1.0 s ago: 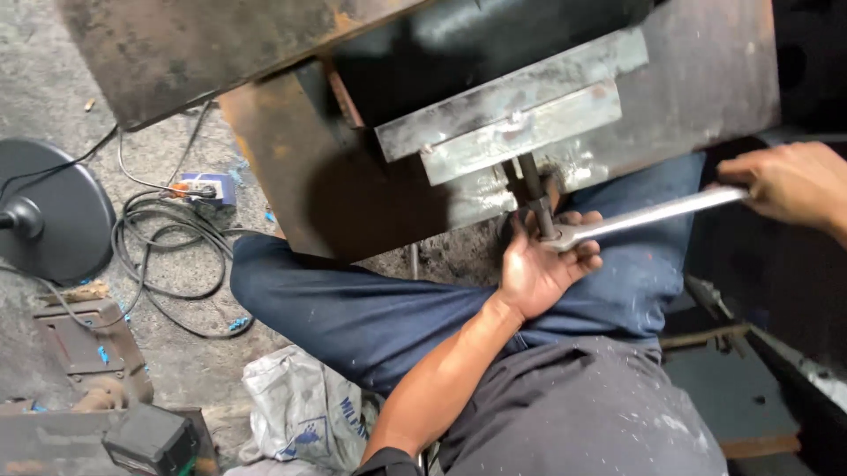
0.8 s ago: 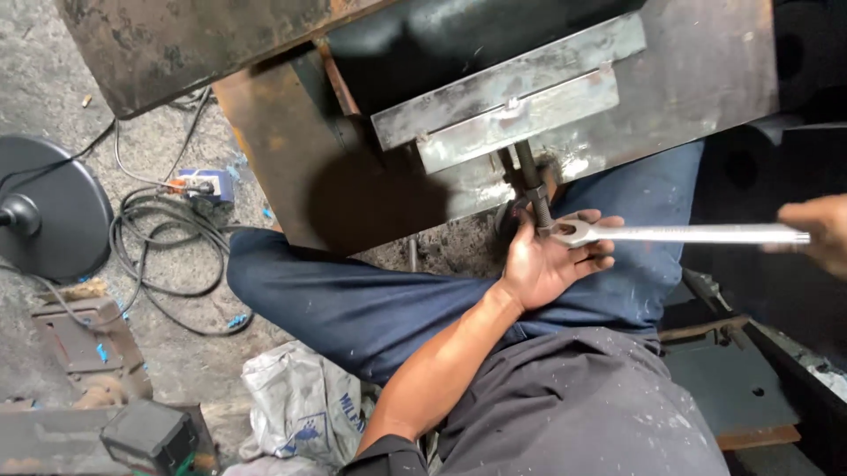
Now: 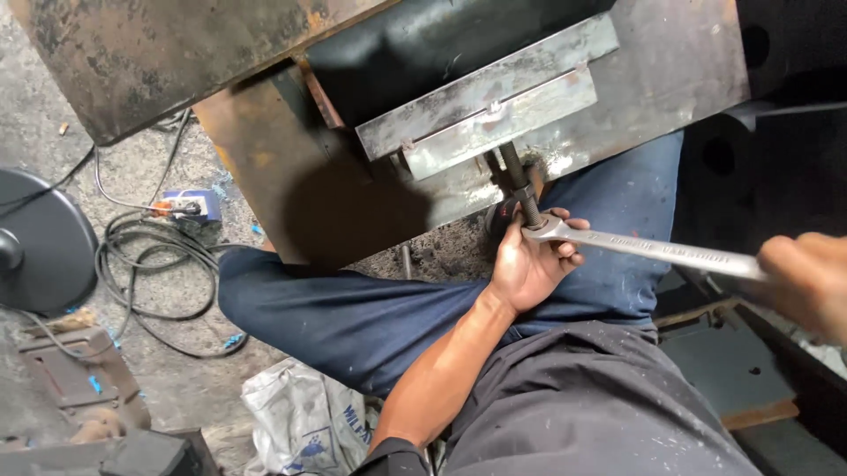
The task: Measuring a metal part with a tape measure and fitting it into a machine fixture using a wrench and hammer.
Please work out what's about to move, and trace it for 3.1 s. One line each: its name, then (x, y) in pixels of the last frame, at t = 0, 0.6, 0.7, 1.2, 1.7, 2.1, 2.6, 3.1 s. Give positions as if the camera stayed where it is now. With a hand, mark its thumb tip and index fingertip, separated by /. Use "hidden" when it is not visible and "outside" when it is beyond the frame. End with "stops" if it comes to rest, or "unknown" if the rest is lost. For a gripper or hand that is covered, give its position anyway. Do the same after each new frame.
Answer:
long silver combination wrench: (662, 251) (635, 209) (660, 206) (654, 230) (646, 261) (648, 263) (624, 200) (625, 212)
dark steel clamping bolt: (523, 189) (522, 200) (518, 189) (524, 192) (524, 185) (522, 187) (517, 194) (519, 172)
right hand: (745, 281)/(766, 269) (718, 189)/(711, 173) (723, 203)/(731, 197) unknown

